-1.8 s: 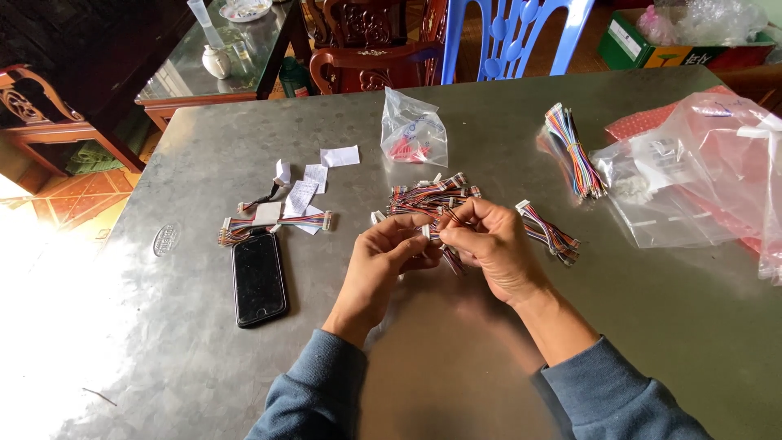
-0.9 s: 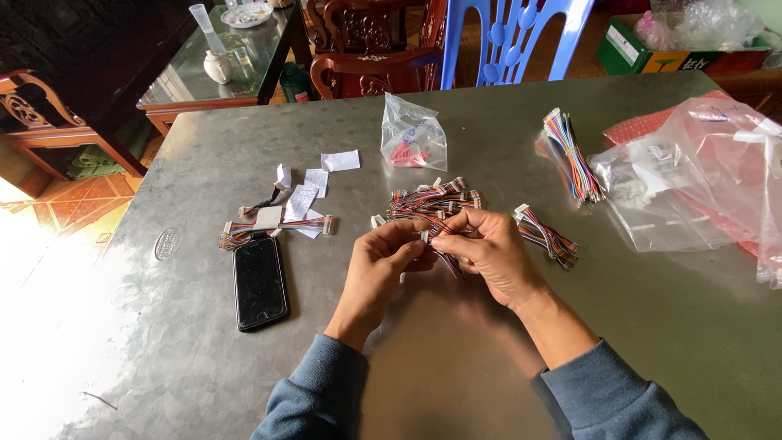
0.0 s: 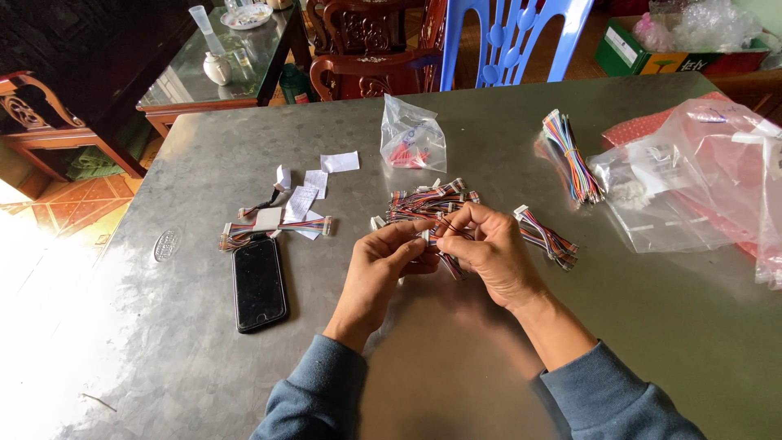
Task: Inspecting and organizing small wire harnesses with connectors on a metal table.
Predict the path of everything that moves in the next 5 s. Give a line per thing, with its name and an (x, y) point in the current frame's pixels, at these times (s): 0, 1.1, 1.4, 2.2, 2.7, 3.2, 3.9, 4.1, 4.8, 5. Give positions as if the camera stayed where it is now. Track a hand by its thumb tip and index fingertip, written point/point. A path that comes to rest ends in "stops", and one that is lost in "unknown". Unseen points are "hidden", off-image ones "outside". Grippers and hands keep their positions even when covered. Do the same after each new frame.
multicolored wire harness with white connectors: (444, 232) (442, 244) (441, 238) (442, 234) (444, 235) (440, 244) (438, 245) (438, 244) (484, 213) (516, 225)
left hand: (423, 241)/(431, 224) (423, 243)/(431, 226) (425, 242)/(430, 227) (422, 241)/(431, 225) (423, 242)/(431, 225) (425, 244)/(432, 227) (426, 243)/(430, 232) (425, 243)/(431, 231) (406, 236)/(400, 236) (396, 255)/(389, 259)
right hand: (438, 243)/(448, 242) (435, 234)/(442, 231) (431, 241)/(442, 237) (439, 247)/(448, 242) (436, 248)/(446, 243) (432, 238)/(441, 232) (436, 245)/(447, 246) (438, 245)/(447, 245) (480, 214)/(488, 211) (518, 218)/(524, 221)

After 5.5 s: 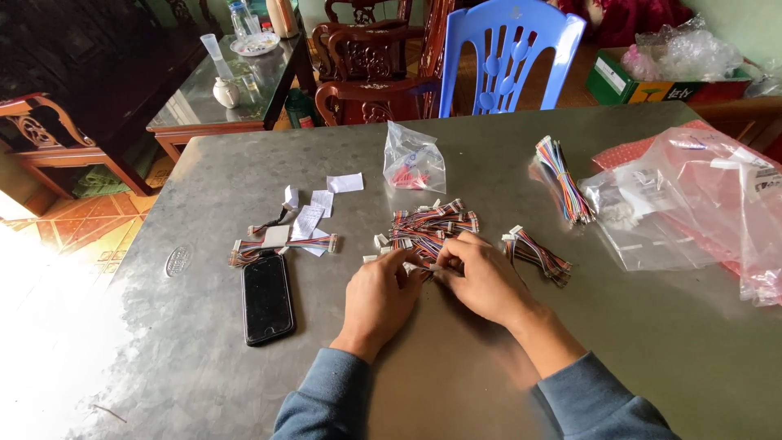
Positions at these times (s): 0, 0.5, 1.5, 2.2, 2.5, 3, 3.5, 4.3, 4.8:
multicolored wire harness with loose ends: (422, 262) (426, 266) (421, 240) (440, 244) (439, 246) (443, 248) (450, 239) (432, 240) (470, 240)
small white connector housing: hidden hidden (437, 291) (437, 291) (437, 291) (437, 291) (437, 291) (437, 291) (429, 272)
left hand: (415, 278)/(420, 266) (417, 277)/(429, 258) (418, 259)/(420, 254) (441, 274)/(443, 279) (439, 269)/(441, 276) (441, 279)/(443, 285) (446, 262)/(448, 275) (428, 255)/(437, 261) (440, 297)/(444, 286)
right hand: (441, 274)/(441, 267) (442, 280)/(445, 277) (462, 225)/(454, 231) (434, 247)/(443, 252) (426, 261)/(438, 264) (435, 253)/(442, 263) (438, 233)/(444, 250) (460, 220)/(459, 236) (460, 226)/(458, 231)

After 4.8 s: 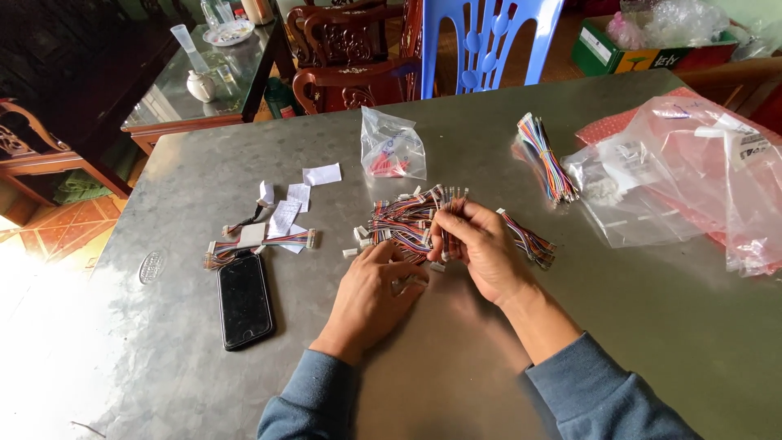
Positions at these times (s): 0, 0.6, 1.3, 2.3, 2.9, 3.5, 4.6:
multicolored wire harness with loose ends: (448, 229) (433, 231) (424, 234) (420, 237) (427, 233) stops
small white connector housing: (408, 264) (396, 240) (396, 240) (400, 243) stops
left hand: (421, 289)/(425, 277) (394, 239)/(402, 235) (392, 240)/(399, 229) (395, 239)/(401, 234) (398, 249)/(403, 228) (400, 250)/(405, 228) (403, 255)/(405, 231)
right hand: (437, 215)/(436, 219) (412, 237)/(416, 234) (396, 247)/(404, 248) (403, 249)/(409, 253) (414, 248)/(422, 246) stops

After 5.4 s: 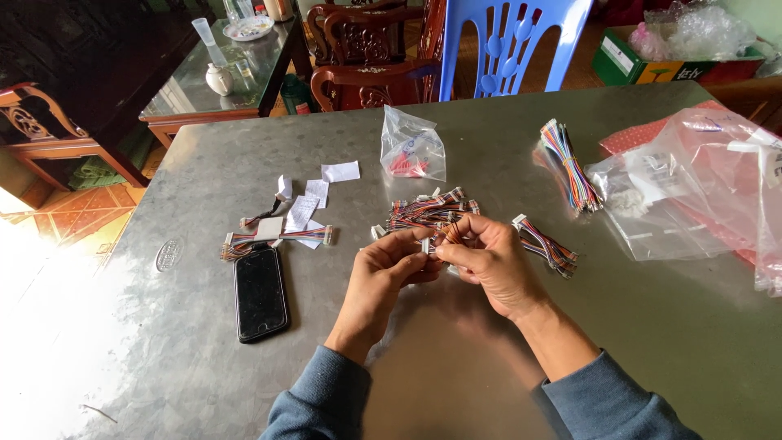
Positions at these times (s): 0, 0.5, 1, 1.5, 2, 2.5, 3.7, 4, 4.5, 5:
right hand: (433, 251)/(441, 247) (419, 258)/(431, 253) (436, 250)/(443, 248) (436, 250)/(445, 248) (428, 253)/(438, 251) (418, 258)/(427, 253) (435, 252)/(442, 250) (432, 247)/(438, 247) (433, 251)/(441, 252) (440, 256)/(445, 253)

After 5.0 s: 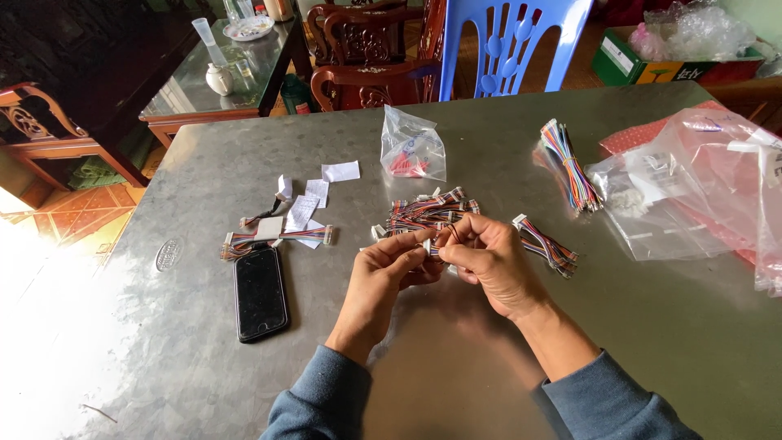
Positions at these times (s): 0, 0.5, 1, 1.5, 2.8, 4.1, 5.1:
right hand: (440, 256)/(445, 252) (439, 254)/(446, 253) (434, 249)/(442, 246) (428, 254)/(438, 251) (437, 252)/(444, 252) (438, 255)/(446, 252) (444, 235)/(439, 243)

